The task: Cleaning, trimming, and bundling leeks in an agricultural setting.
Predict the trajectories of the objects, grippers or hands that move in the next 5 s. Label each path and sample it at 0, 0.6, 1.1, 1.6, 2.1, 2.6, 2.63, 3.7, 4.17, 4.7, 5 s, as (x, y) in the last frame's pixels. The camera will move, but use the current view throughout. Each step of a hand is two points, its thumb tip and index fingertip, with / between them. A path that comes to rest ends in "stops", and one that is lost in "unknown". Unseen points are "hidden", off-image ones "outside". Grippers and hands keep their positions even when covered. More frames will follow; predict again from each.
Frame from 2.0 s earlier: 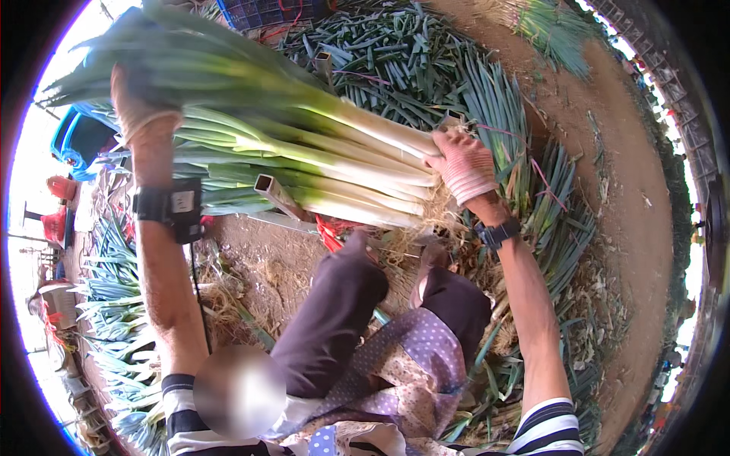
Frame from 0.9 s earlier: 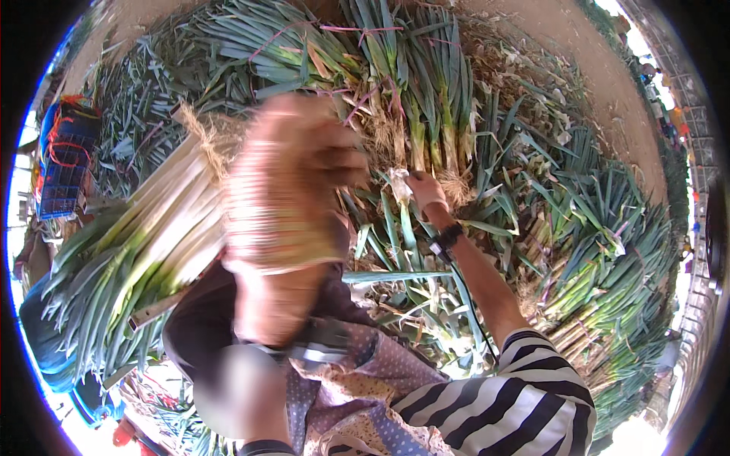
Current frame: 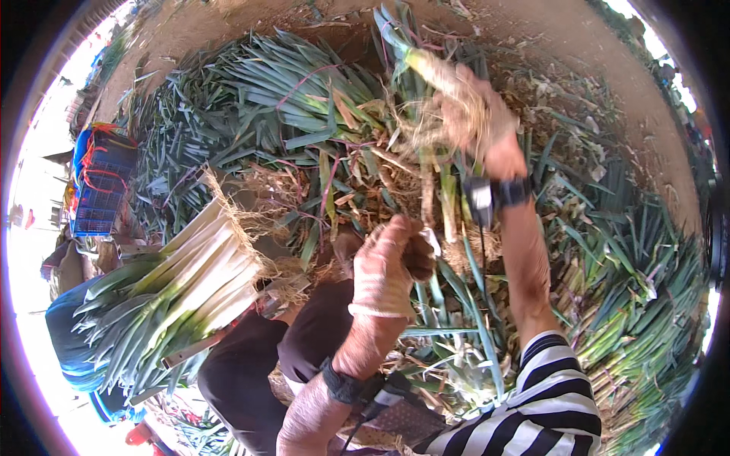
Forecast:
thick leek with fanned green leaves: (420, 62) (479, 242) (515, 238) (492, 246) (488, 244) (486, 254) (485, 256) (435, 259) (391, 286) (378, 269) (389, 304)
left hand: (404, 218)/(423, 229) (407, 193)/(409, 206) (515, 232)/(515, 222) (484, 217)/(491, 201) (490, 231)/(484, 200) (475, 245)/(481, 238) (473, 247)/(480, 240) (427, 215)/(463, 224) (358, 213)/(408, 216) (278, 198)/(339, 202) (302, 209)/(371, 241)
right hand: (473, 90)/(453, 90) (474, 358)/(483, 346) (483, 394)/(503, 366) (461, 390)/(473, 368) (470, 387)/(484, 361) (475, 385)/(490, 365) (477, 387)/(491, 366) (467, 369)/(479, 338) (460, 377)/(460, 374) (508, 390)/(531, 362) (471, 373)/(458, 319)

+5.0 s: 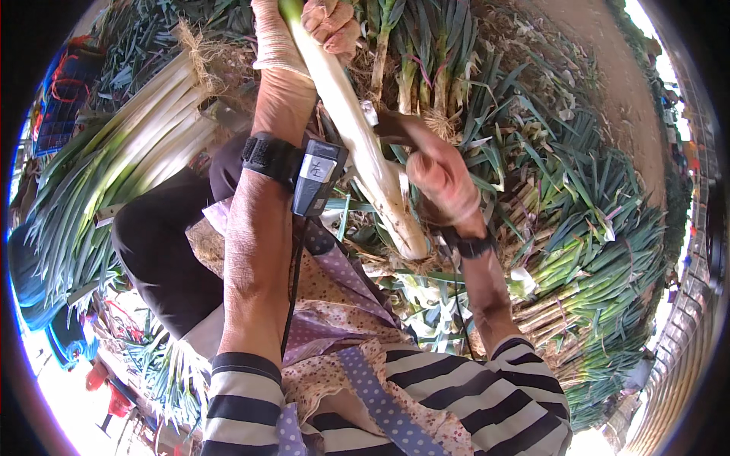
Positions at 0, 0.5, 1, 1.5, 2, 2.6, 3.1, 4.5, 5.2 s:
thick leek with fanned green leaves: (316, 55) (296, 59) (314, 47) (330, 43) (345, 42) (344, 41) (337, 56) (324, 43) (321, 44)
left hand: outside outside outside outside outside outside outside/(317, 4) outside/(342, 3) (249, 23)/(347, 38)
right hand: (409, 163)/(393, 122) (458, 295)/(451, 299) (406, 230)/(436, 177) (444, 232)/(454, 227) (364, 133)/(394, 77) (364, 119)/(387, 74) (439, 156)/(441, 113) (383, 95)/(418, 66) (403, 115)/(414, 93)

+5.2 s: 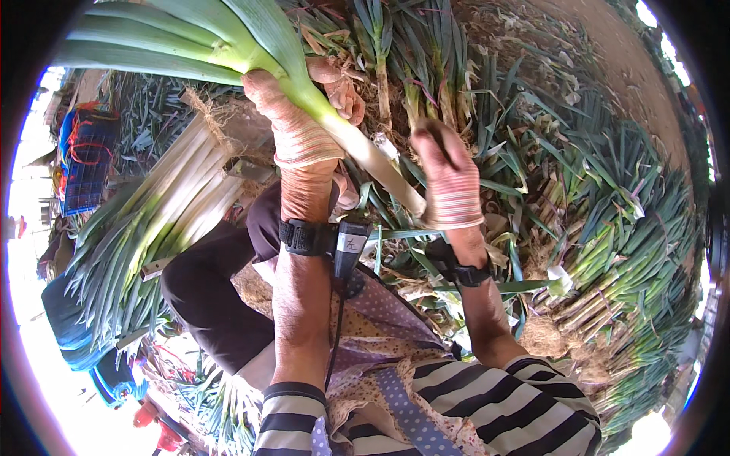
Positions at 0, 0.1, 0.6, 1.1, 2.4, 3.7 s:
thick leek with fanned green leaves: (317, 107) (332, 107) (302, 122) (301, 113) (306, 121) (305, 130)
left hand: (250, 103)/(339, 94) (253, 100)/(343, 92) (214, 85)/(280, 74) (222, 77)/(291, 68) (233, 56)/(282, 60) (235, 69)/(278, 64)
right hand: (409, 150)/(415, 127) (394, 129)/(396, 108) (429, 178)/(432, 163) (408, 212)/(417, 211) (465, 235)/(461, 241) (421, 237)/(425, 217)

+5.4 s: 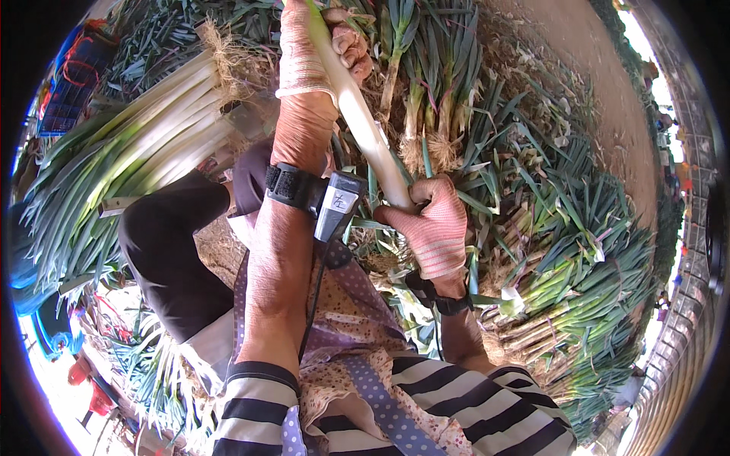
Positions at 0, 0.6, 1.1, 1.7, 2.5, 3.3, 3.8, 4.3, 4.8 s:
right hand: (378, 215)/(414, 197) (391, 200)/(413, 185) (403, 205)/(414, 195) (378, 230)/(414, 180) (376, 221)/(405, 176) (384, 217)/(410, 184) (383, 205)/(400, 176) (386, 214)/(401, 180) (382, 218)/(399, 188)

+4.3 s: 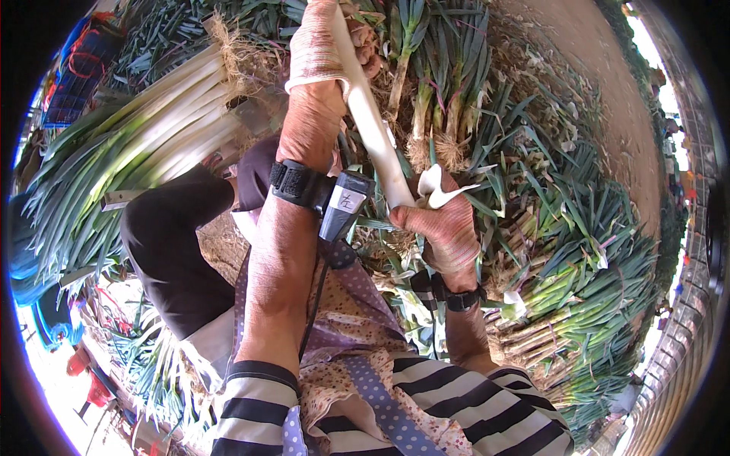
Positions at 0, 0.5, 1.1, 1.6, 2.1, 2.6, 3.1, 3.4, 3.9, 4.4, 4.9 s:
thick leek with fanned green leaves: (348, 63) (341, 63) (342, 66) (341, 67) (339, 59) (364, 56) (326, 62) (338, 65) (340, 64) (329, 65) (337, 60)
left hand: outside/(353, 13) (326, 4)/(342, 19) (335, 15)/(336, 32) (340, 15)/(329, 28) (325, 3)/(319, 19) (356, 19)/(394, 41) (290, 2)/(350, 17) (311, 1)/(345, 19) outside/(351, 10) outside/(343, 9) (302, 5)/(348, 24)
right hand: (392, 215)/(407, 181) (387, 219)/(405, 189) (378, 213)/(398, 200) (382, 194)/(390, 167) (414, 287)/(427, 258) (365, 181)/(386, 176) (465, 264)/(472, 247) (443, 170)/(452, 147) (446, 163)/(446, 158) (425, 186)/(427, 184) (410, 178)/(415, 182)

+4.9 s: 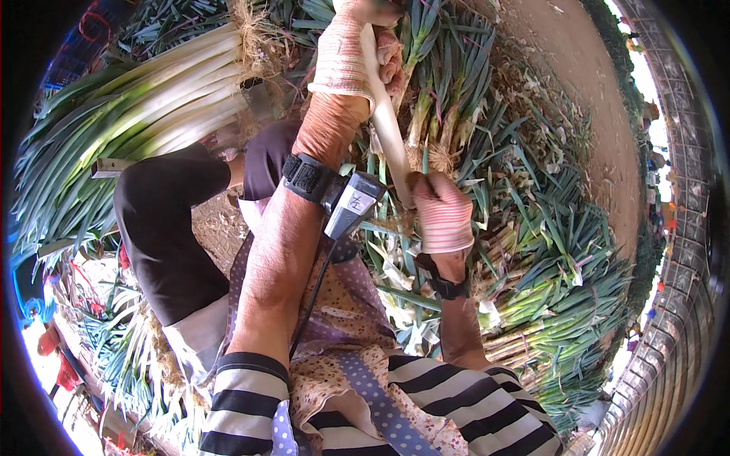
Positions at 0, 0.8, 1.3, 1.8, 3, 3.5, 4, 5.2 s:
thick leek with fanned green leaves: (371, 57) (367, 8) outside (64, 109) (174, 135) (134, 157) (129, 173) (134, 172)
left hand: outside/(390, 26) outside/(401, 32) outside unknown
right hand: (415, 180)/(419, 184) (405, 189)/(408, 182) (417, 196)/(430, 170) (225, 77)/(232, 52) (272, 97)/(279, 81) (268, 101)/(275, 81) (274, 94)/(281, 71) (265, 98)/(272, 75)

